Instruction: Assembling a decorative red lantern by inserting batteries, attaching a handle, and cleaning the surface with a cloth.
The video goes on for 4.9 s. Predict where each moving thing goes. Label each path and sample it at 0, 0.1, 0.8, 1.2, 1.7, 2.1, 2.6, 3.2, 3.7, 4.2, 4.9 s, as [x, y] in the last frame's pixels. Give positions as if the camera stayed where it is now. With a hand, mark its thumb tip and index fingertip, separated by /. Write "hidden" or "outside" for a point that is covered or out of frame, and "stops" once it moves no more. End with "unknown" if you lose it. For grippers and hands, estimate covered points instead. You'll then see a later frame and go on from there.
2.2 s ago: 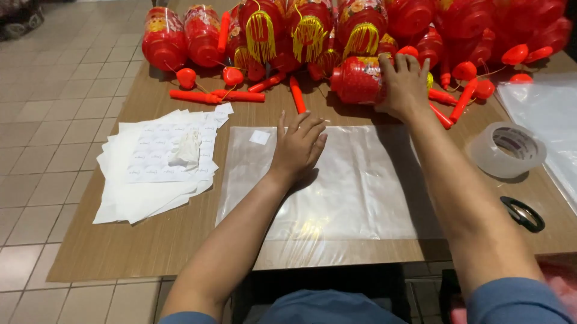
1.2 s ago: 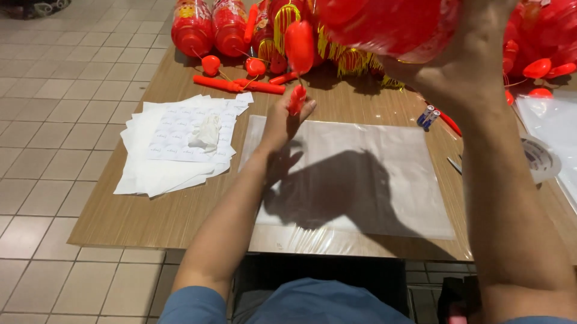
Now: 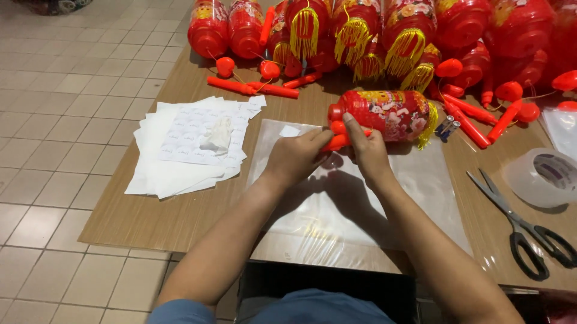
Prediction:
red tubular lantern handle: [334, 144] [333, 148] [331, 155] [340, 143] [326, 170] [331, 159] [340, 151] [345, 151] [320, 137] [334, 150] [344, 143]
small red handle cap on a cord: [362, 133] [364, 133] [349, 142] [362, 136] [350, 142] [350, 141] [356, 140] [356, 140] [354, 141] [332, 167] [332, 167]
pair of blue and silver batteries: [447, 127] [447, 127] [447, 127] [447, 127] [447, 127] [447, 127] [447, 127] [447, 127] [447, 127] [447, 127] [460, 118]
left hand: [328, 154]/[333, 135] [334, 161]/[336, 143] [342, 169]/[334, 159] [330, 159]/[337, 137] [346, 170]/[332, 170] [347, 168]/[341, 160] [333, 164]/[334, 144] [340, 165]/[335, 141] [300, 115]/[314, 124] [324, 135]/[325, 128] [340, 149]/[335, 139]
right hand: [347, 117]/[339, 143] [348, 121]/[347, 147] [334, 138]/[344, 158] [345, 128]/[350, 152] [330, 137]/[332, 160] [331, 138]/[339, 160] [340, 132]/[351, 157] [336, 130]/[348, 157] [337, 143]/[350, 159] [437, 113]/[465, 107] [447, 111]/[454, 110]

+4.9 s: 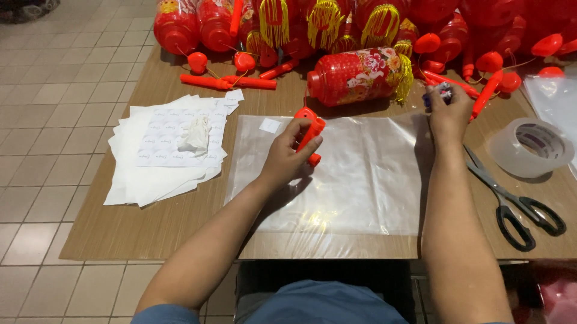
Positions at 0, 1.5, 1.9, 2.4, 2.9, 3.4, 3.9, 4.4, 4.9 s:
red floral lantern with yellow tassel: [358, 76] [358, 76] [358, 76] [358, 76] [357, 92] [367, 93] stops
red tubular lantern handle: [307, 138] [321, 148] [320, 146] [281, 124] [291, 121] [310, 134] [314, 139] [309, 143] [307, 142]
small red handle cap on a cord: [314, 159] hidden hidden [313, 155] [383, 89] [334, 131] [333, 139] [329, 142] [326, 141]
pair of blue and silver batteries: [439, 95] [340, 118] [328, 129] [274, 98] [288, 108] [320, 131] hidden hidden hidden
left hand: [319, 139]/[314, 129] [331, 155]/[326, 140] [328, 152]/[322, 140] [287, 113]/[279, 105] [302, 124]/[292, 111] [317, 142]/[317, 123] [314, 145]/[317, 131] [315, 149]/[317, 135] [313, 150]/[312, 137]
right hand: [429, 89]/[435, 88] [345, 123]/[341, 105] [330, 128]/[317, 104] [311, 164]/[319, 152] [391, 77]/[373, 77] [326, 145]/[323, 123] [326, 149]/[322, 132] [322, 152]/[319, 139] [319, 145]/[314, 136]

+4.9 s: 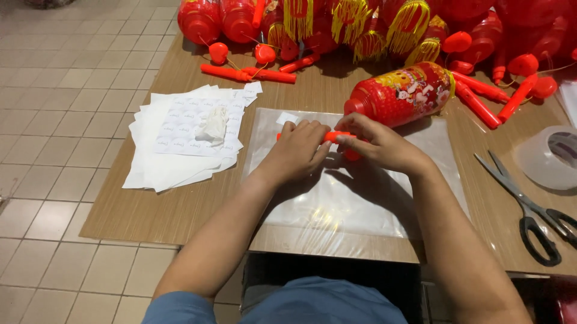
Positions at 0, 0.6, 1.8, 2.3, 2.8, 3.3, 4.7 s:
small red handle cap on a cord: [345, 137] [347, 132] [342, 130] [348, 130] stops
left hand: [330, 146]/[330, 132] [335, 143]/[328, 121] [330, 137]/[324, 122] [324, 139]/[319, 134] [326, 136]/[320, 123] [332, 138]/[338, 131] [327, 145]/[320, 140]
right hand: [337, 140]/[333, 131] [344, 139]/[335, 128] [345, 125]/[339, 137] [344, 141]/[339, 120] [350, 129]/[340, 122] [347, 130]/[339, 123] [344, 127]/[340, 132]

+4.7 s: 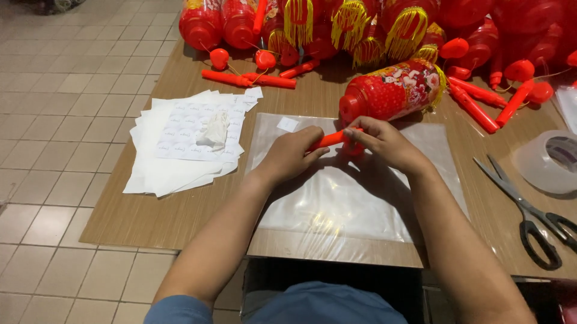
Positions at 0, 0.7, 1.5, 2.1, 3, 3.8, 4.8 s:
left hand: [327, 150]/[321, 145] [330, 138]/[333, 149] [337, 150]/[338, 149] [333, 147]/[336, 148] [333, 147]/[335, 154] stops

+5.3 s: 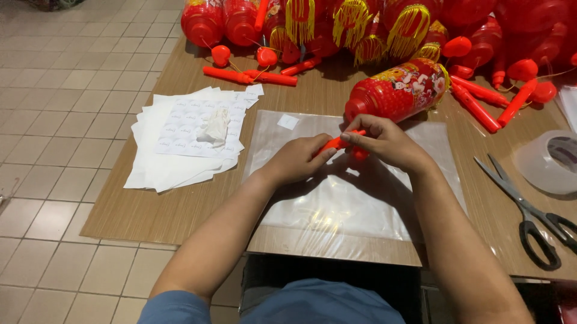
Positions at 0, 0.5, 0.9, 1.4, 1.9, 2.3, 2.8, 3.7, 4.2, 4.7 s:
red tubular lantern handle: [329, 145] [333, 140] [329, 132] [328, 133] [332, 134] [328, 135] stops
left hand: [333, 150]/[334, 148] [333, 146]/[332, 136] [329, 140]/[330, 125] [329, 143]/[329, 127] [330, 140]/[332, 126] [330, 145]/[330, 128] [327, 141]/[328, 125] [328, 141]/[328, 126] [330, 138]/[330, 130] [328, 140]/[331, 139]
right hand: [342, 135]/[341, 135] [344, 132]/[344, 134] [343, 131]/[340, 130] [342, 129]/[335, 139] [344, 126]/[339, 146] [340, 130]/[338, 144] [341, 141]/[339, 126] stops

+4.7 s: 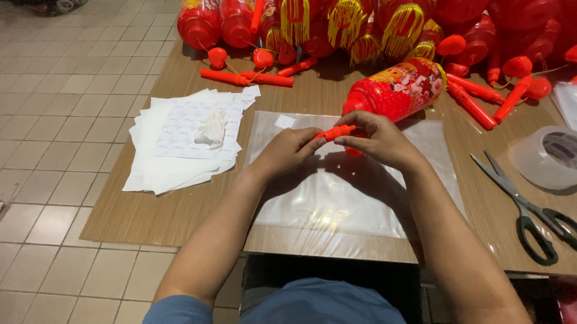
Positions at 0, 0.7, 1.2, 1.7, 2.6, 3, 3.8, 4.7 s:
left hand: [325, 140]/[328, 139] [328, 144]/[327, 135] [327, 144]/[322, 131] [328, 144]/[323, 130] [328, 148]/[324, 144] [326, 150]/[325, 148] [327, 142]/[323, 130] [319, 151]/[317, 136]
right hand: [338, 145]/[334, 126] [337, 144]/[337, 131] [338, 141]/[337, 129] [335, 145]/[335, 128] [332, 139]/[329, 139] [332, 142]/[329, 139] [335, 130]/[334, 132] [332, 139]/[329, 139]

